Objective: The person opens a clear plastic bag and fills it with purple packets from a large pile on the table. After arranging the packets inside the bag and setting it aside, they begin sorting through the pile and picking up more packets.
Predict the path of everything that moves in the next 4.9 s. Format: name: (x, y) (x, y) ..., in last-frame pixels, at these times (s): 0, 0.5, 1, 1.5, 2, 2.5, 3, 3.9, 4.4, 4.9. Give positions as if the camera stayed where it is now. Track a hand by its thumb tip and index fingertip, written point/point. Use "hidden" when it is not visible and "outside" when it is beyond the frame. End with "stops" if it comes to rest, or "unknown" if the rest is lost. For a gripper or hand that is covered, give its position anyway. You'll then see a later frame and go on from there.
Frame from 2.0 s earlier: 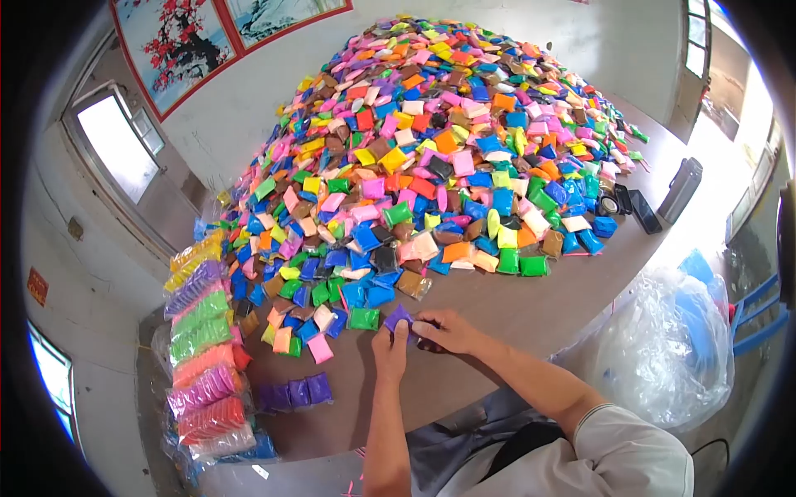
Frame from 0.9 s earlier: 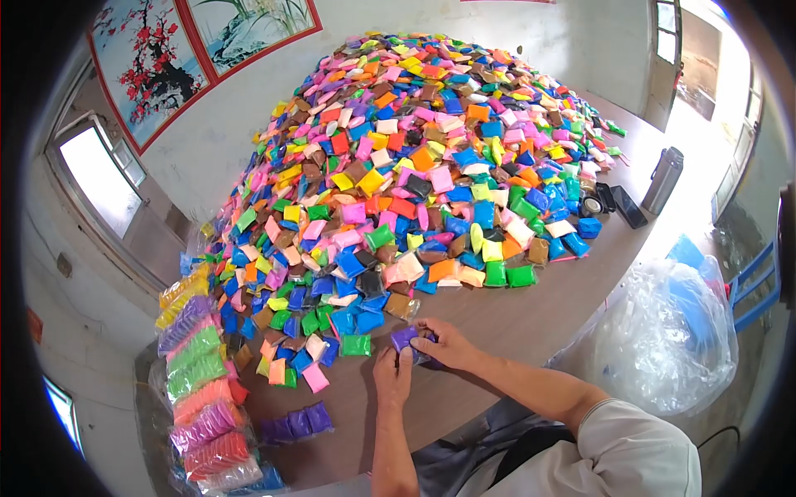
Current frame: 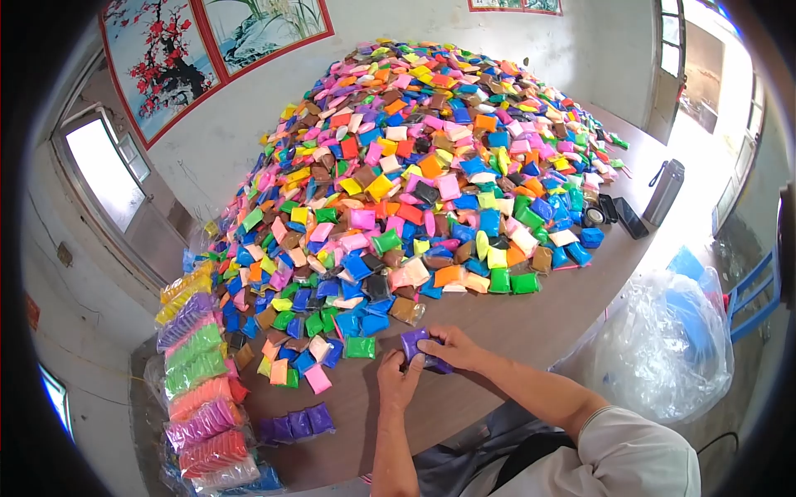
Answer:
purple packet: (414, 343) (413, 343) (409, 342) (409, 342) (409, 341) (406, 339) (405, 341) (409, 341) (361, 374) (340, 409)
purple packet: (438, 364) (438, 366) (436, 366) (437, 364) (439, 363) (443, 362) (447, 354) (447, 357) (400, 375) (377, 406)
right hand: (420, 347)/(418, 345) (425, 354)/(416, 346) (419, 349)/(416, 342) (422, 344)/(421, 349) (423, 342)/(423, 345) (418, 342)/(415, 344) (414, 344)/(408, 339) (417, 346)/(416, 347) (366, 375)/(366, 362) (340, 403)/(336, 384)

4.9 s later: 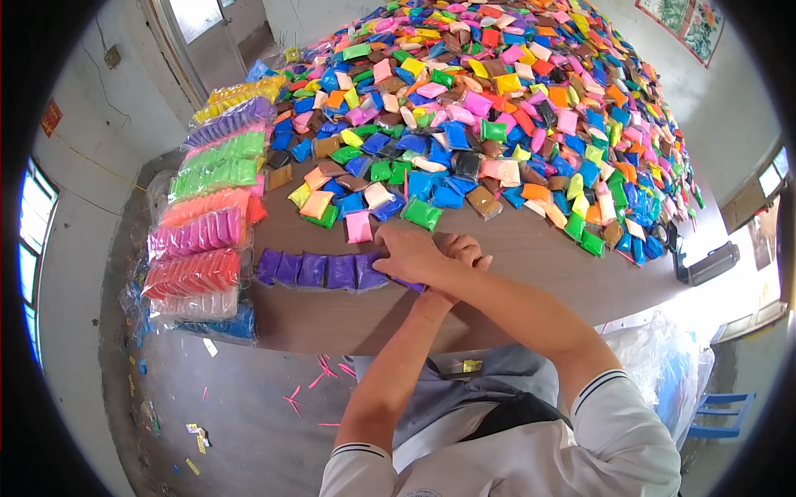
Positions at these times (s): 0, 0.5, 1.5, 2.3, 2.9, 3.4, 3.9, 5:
purple packet: (413, 285) (450, 237) (491, 244) (497, 223) (477, 235) (479, 236) (480, 236) (399, 248)
left hand: (487, 260)/(473, 261) (478, 255)/(473, 257) (493, 261)/(478, 254) (480, 239)/(473, 252) (479, 241)/(478, 237) (478, 242)/(469, 247) (477, 242)/(465, 249) (480, 264)/(477, 252)
right hand: (376, 264)/(381, 242) (449, 195)/(445, 200) (507, 210)/(495, 211) (504, 226)/(498, 218) (488, 235)/(486, 215) (485, 239)/(478, 227) (488, 235)/(475, 230) (401, 243)/(402, 230)

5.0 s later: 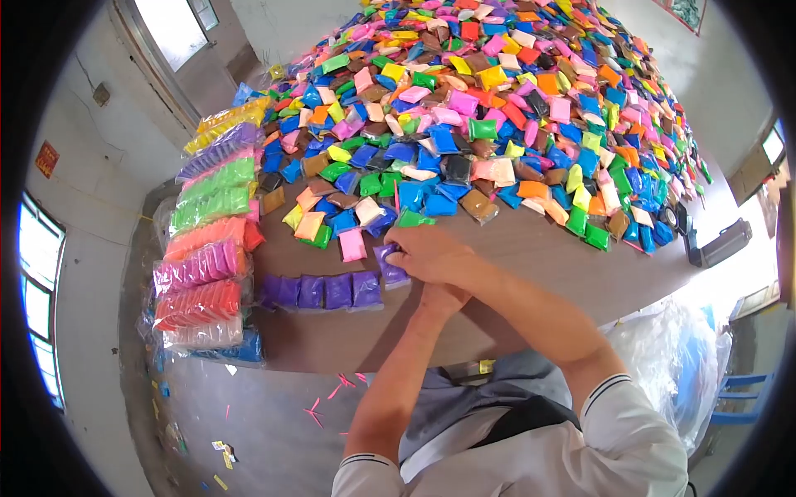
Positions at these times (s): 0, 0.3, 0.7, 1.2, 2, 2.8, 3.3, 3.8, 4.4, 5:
purple packet: (392, 265) (391, 282) stops
light green packet: hidden hidden hidden hidden (430, 115) (429, 116) (429, 117) (412, 108) hidden hidden
left hand: (478, 272)/(474, 259) (479, 269)/(475, 265) (485, 277)/(482, 257) (489, 282)/(486, 266) (488, 281)/(481, 279) stops
right hand: (392, 260)/(393, 246) (395, 274)/(398, 266) (400, 240)/(393, 228) (383, 226)/(368, 208) (421, 83)/(413, 75) (442, 126)/(430, 110) (445, 121)/(445, 117) (413, 124)/(415, 113) (588, 223)/(591, 214) (578, 224)/(607, 205)

